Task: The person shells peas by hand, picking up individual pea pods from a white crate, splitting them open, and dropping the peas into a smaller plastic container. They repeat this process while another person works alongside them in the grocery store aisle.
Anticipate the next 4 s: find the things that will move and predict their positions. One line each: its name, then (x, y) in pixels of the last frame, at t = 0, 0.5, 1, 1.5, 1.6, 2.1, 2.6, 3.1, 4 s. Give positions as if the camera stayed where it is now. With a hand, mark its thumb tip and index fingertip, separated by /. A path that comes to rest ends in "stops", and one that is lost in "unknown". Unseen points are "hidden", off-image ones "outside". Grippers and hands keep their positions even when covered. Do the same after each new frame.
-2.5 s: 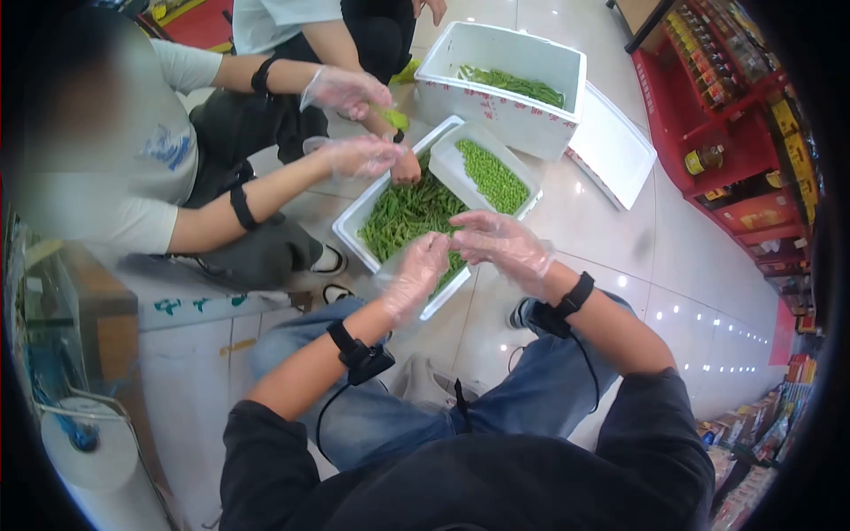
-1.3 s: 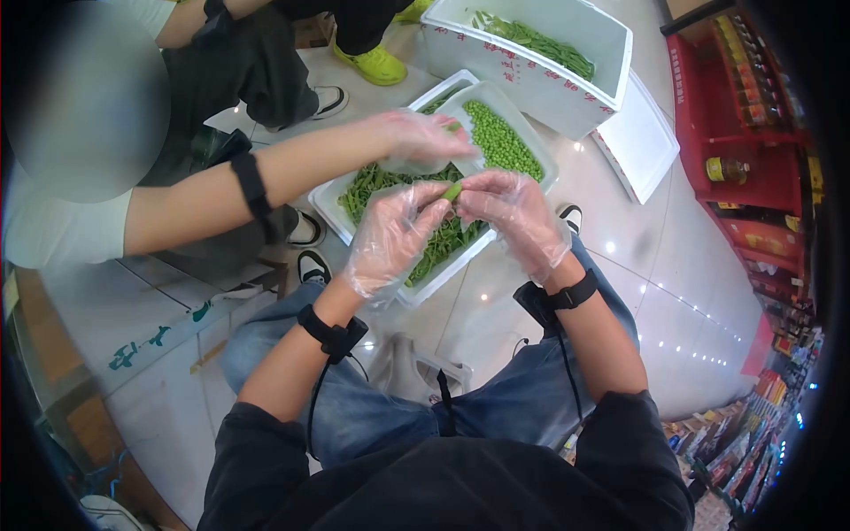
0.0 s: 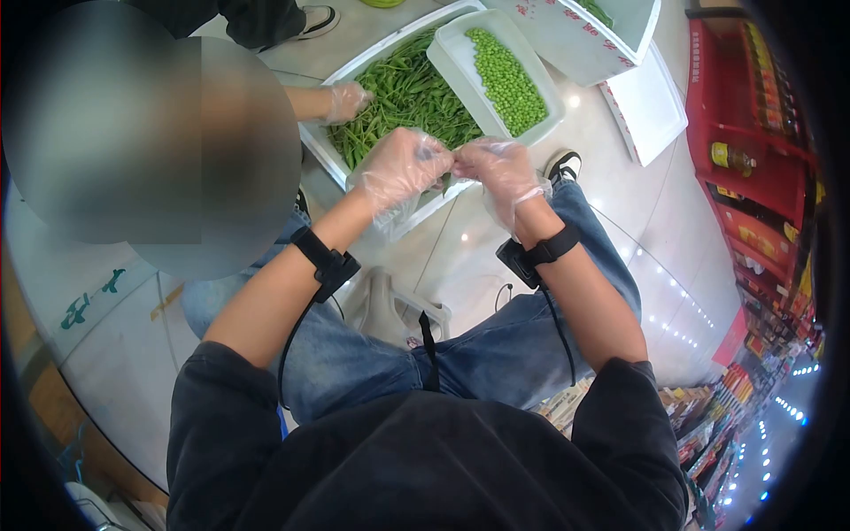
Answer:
green pea pod: (452, 162) (456, 138) (440, 124) (441, 122) (441, 122) (441, 129) (454, 130) (447, 115) (446, 124)
left hand: (454, 159)/(446, 168) (460, 156)/(452, 153) (443, 136)/(426, 125) (448, 137)/(444, 115) (448, 136)/(445, 118) (443, 140)/(443, 128) (450, 136)/(449, 130) (439, 121)/(440, 112) (445, 133)/(441, 123)
right hand: (461, 153)/(456, 157) (469, 139)/(465, 143) (451, 131)/(451, 123) (452, 124)/(453, 124) (452, 123)/(452, 124) (453, 131)/(453, 128) (461, 129)/(459, 128) (451, 128)/(462, 113) (459, 123)/(454, 130)

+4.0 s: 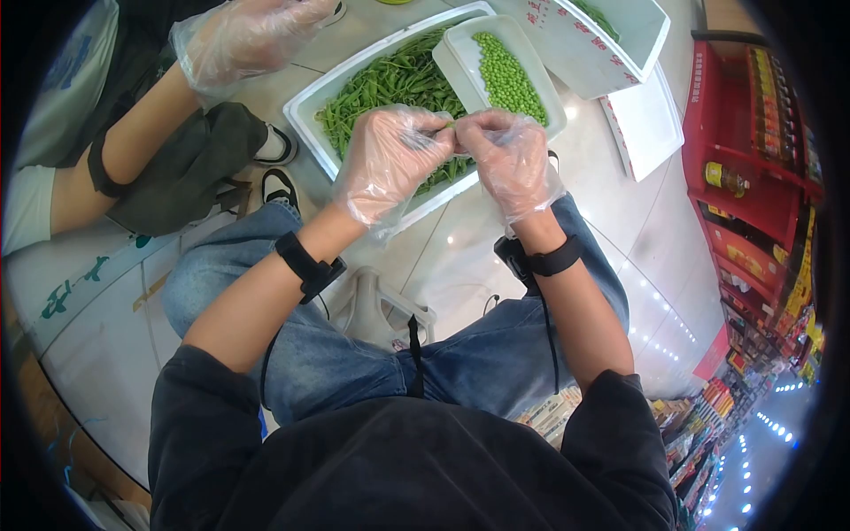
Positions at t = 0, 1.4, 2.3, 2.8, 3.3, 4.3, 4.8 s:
green pea pod: (453, 127) (448, 162) (450, 149) (451, 141) (456, 136) (466, 115) (471, 103)
left hand: (451, 136)/(448, 126) (453, 129)/(444, 133) (453, 134)/(448, 134) (451, 125)/(447, 124) (455, 135)/(444, 125) (460, 124)/(457, 117) (476, 116)/(467, 102)
right hand: (466, 127)/(460, 134) (449, 146)/(459, 148) (454, 149)/(459, 151) (463, 147)/(466, 149) (472, 145)/(474, 150) (479, 133)/(484, 121) (493, 130)/(489, 100)

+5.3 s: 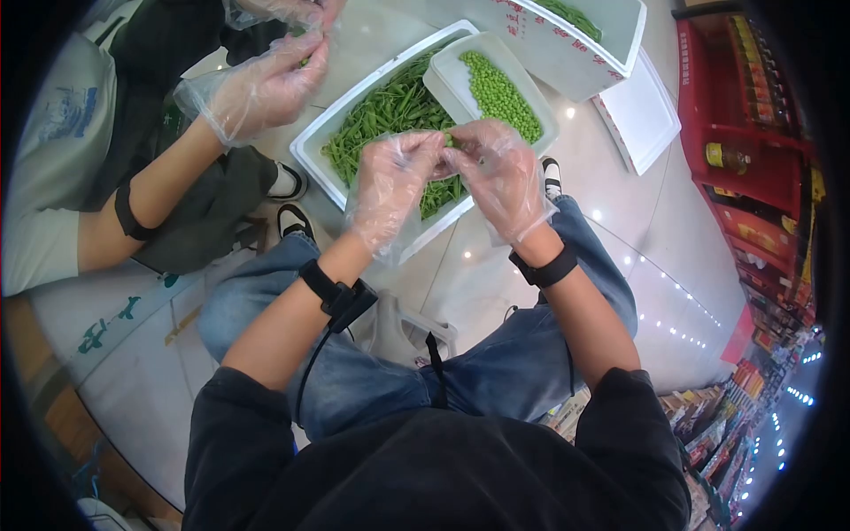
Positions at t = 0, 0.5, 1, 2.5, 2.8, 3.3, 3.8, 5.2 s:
green pea pod: (448, 141) (521, 101) (516, 117) (481, 110) (459, 110) (460, 92) (467, 97) (447, 103)
left hand: (442, 140)/(452, 143) (522, 92)/(523, 103) (511, 103)/(507, 115) (482, 106)/(476, 108) (458, 113)/(455, 114) (457, 101)/(458, 99) (463, 107)/(465, 105) (447, 102)/(449, 100)
right hand: (453, 158)/(458, 138) (523, 105)/(523, 99) (532, 114)/(527, 110) (490, 117)/(488, 116) (474, 126)/(474, 117) (470, 121)/(462, 102) (474, 119)/(478, 113) (509, 97)/(508, 99)

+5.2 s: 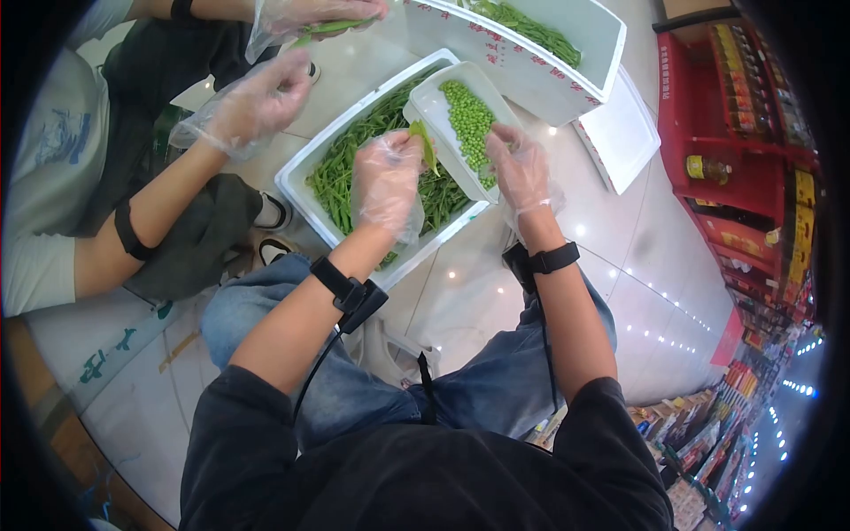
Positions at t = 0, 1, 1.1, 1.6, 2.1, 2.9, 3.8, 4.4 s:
white foam lid: (620, 131) (620, 131) (620, 131) (620, 131) (607, 125) (584, 166) (551, 185) (539, 204)
deep foam box with red lettering: (515, 50) (515, 50) (515, 50) (515, 50) (515, 50) (525, 35) (513, 18) (445, 12)
left hand: (424, 143)/(426, 140) (395, 132)/(392, 125) (402, 135)/(398, 126) (436, 188)/(438, 165) (464, 161)/(470, 115) (523, 54)/(525, 41) (549, 21)/outside (633, 248)/(635, 145)
right hand: (484, 136)/(484, 136) (481, 144)/(467, 143) (470, 159)/(459, 158) (675, 218)/(670, 213) (602, 208)/(614, 191) (562, 230)/(562, 225) (550, 270)/(550, 262) (502, 271)/(501, 269)

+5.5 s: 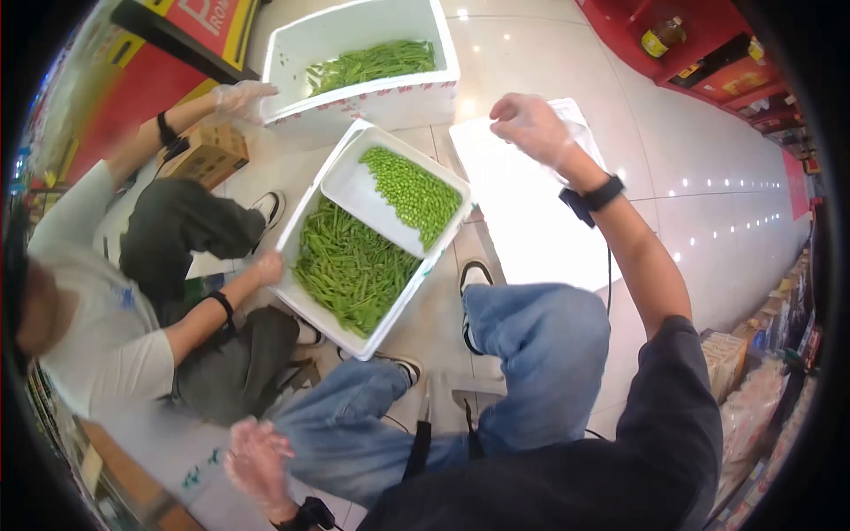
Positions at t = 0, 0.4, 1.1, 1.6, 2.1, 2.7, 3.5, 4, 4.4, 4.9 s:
white foam lid: (538, 206) (538, 206) (538, 206) (538, 206) (538, 206) (538, 206) (538, 206) (538, 206) (522, 157) (621, 270)
white foam crate of pea pods: (368, 242) (368, 242) (370, 211) (369, 210) (365, 206) (347, 208) (351, 213) (351, 216) stops
left hand: (221, 451)/(241, 417) (262, 319)/(282, 309) (365, 297)/(358, 283) (361, 294)/(356, 279) (358, 292)/(352, 281) (354, 298)/(348, 284) (353, 294)/(348, 281) (348, 292)/(344, 283) (341, 280)/(333, 271) (280, 451)/(323, 377)
right hand: (498, 131)/(495, 122) (453, 151)/(452, 150) (454, 165)/(452, 166) (448, 143)/(442, 140) (442, 130)/(440, 127) (426, 85)/(411, 92) (426, 113)/(422, 103) (444, 171)/(446, 173) (574, 170)/(572, 167) (584, 287)/(585, 294)

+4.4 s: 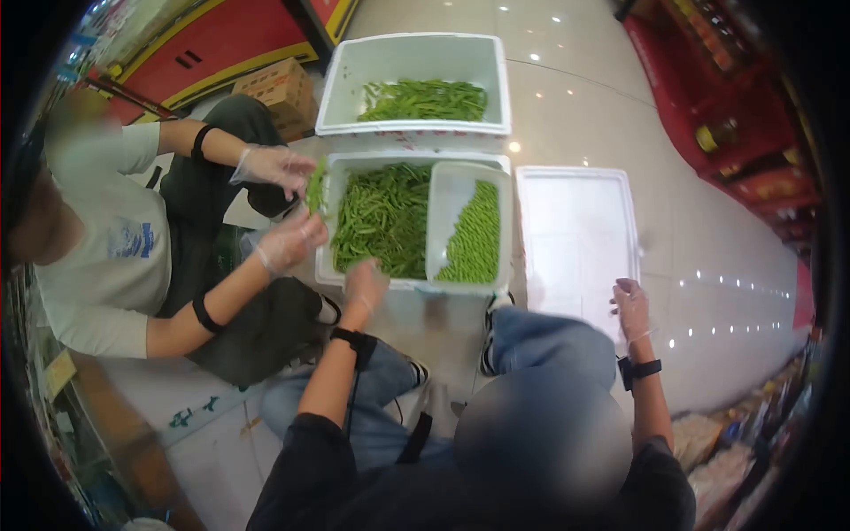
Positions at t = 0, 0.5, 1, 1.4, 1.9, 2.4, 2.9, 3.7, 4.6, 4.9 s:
white foam lid: (578, 252) (620, 398) (585, 254) (570, 231) (561, 244) stops
left hand: (381, 275)/(377, 263) (333, 427)/(388, 379) (252, 470)/(278, 417) (244, 459)/(278, 402) (174, 526)/(224, 518) (197, 290)/(228, 248) (279, 220)/(320, 207) (298, 242)/(299, 222) (325, 261)/(325, 254) (317, 247)/(320, 236)
right hand: (615, 291)/(614, 286) (567, 380)/(564, 385) (547, 324)/(546, 320) (556, 303)/(557, 304) unknown

